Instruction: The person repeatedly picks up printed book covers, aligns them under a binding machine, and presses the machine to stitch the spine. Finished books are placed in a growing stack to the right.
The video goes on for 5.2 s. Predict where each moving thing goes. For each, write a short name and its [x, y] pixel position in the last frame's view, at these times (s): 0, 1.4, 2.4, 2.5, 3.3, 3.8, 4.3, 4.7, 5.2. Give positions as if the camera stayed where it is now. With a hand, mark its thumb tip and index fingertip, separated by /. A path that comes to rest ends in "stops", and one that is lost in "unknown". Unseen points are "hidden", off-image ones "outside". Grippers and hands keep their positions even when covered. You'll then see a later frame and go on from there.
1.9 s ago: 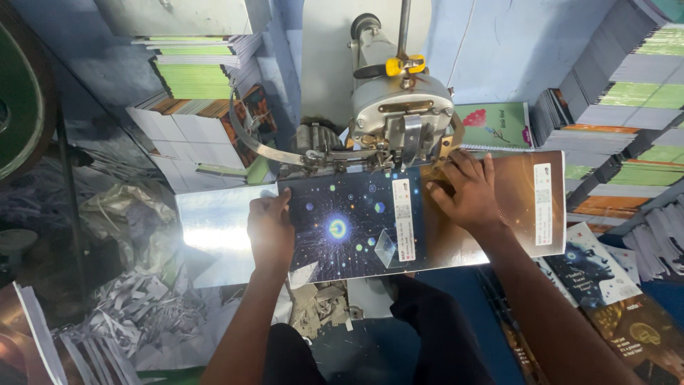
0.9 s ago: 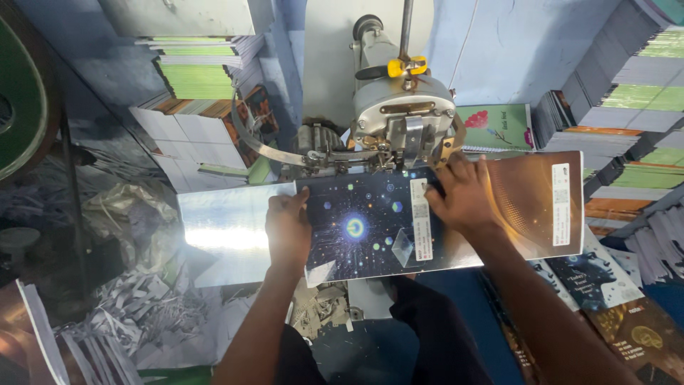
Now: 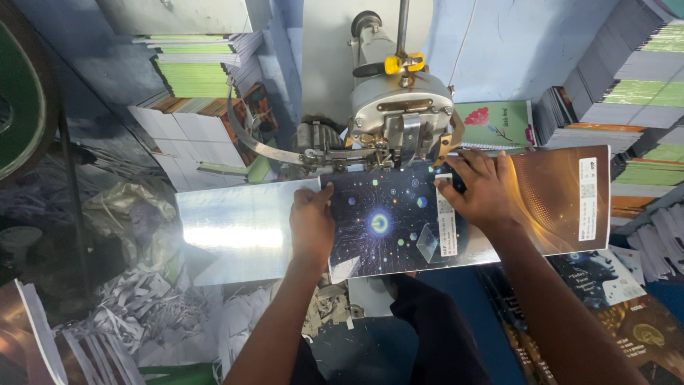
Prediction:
long booklet with blue and brown glossy cover: [467, 213] [512, 209] [519, 209] [520, 207] [573, 213] [626, 270] outside [668, 316] [628, 331]
left hand: [322, 206]/[331, 187] [372, 201]/[377, 183] [378, 205]/[382, 185] [379, 206]/[382, 186] [378, 209]/[376, 183] [385, 214]/[376, 184] stops
right hand: [439, 185]/[450, 157] [432, 189]/[438, 162] [455, 195]/[450, 160] [472, 195]/[451, 159] [550, 189]/[540, 165] [670, 280]/[678, 275] outside [616, 335]/[625, 304] [600, 321]/[617, 290]

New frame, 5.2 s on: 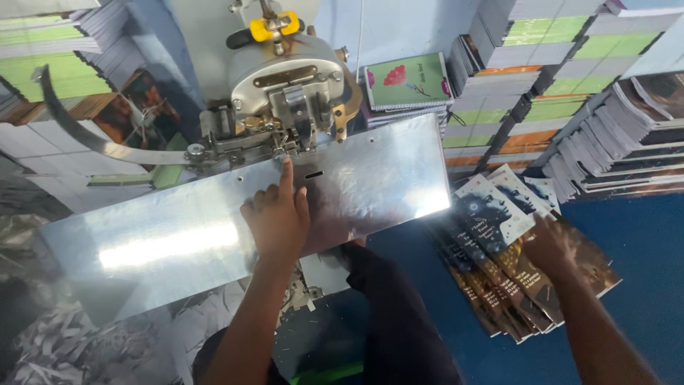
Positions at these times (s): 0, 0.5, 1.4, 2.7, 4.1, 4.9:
long booklet with blue and brown glossy cover: [548, 246] [377, 292] stops
left hand: [302, 192]/[285, 160] [305, 197]/[286, 159] [254, 245]/[238, 210] outside outside outside
right hand: [526, 242]/[537, 211] [464, 179]/[475, 139] [258, 208]/[252, 169] [246, 214]/[251, 167] [71, 350]/[88, 307] [59, 375]/[58, 323]

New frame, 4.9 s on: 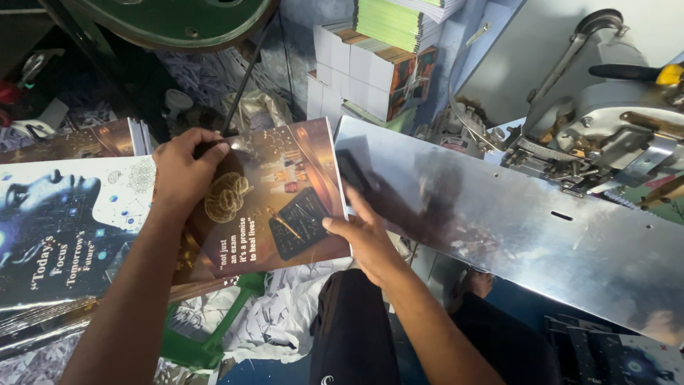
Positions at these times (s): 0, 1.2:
long booklet with blue and brown glossy cover: [160, 216] [272, 207]
left hand: [223, 148]/[218, 140] [172, 142]/[135, 143]
right hand: [329, 223]/[333, 191] [438, 240]/[430, 241]

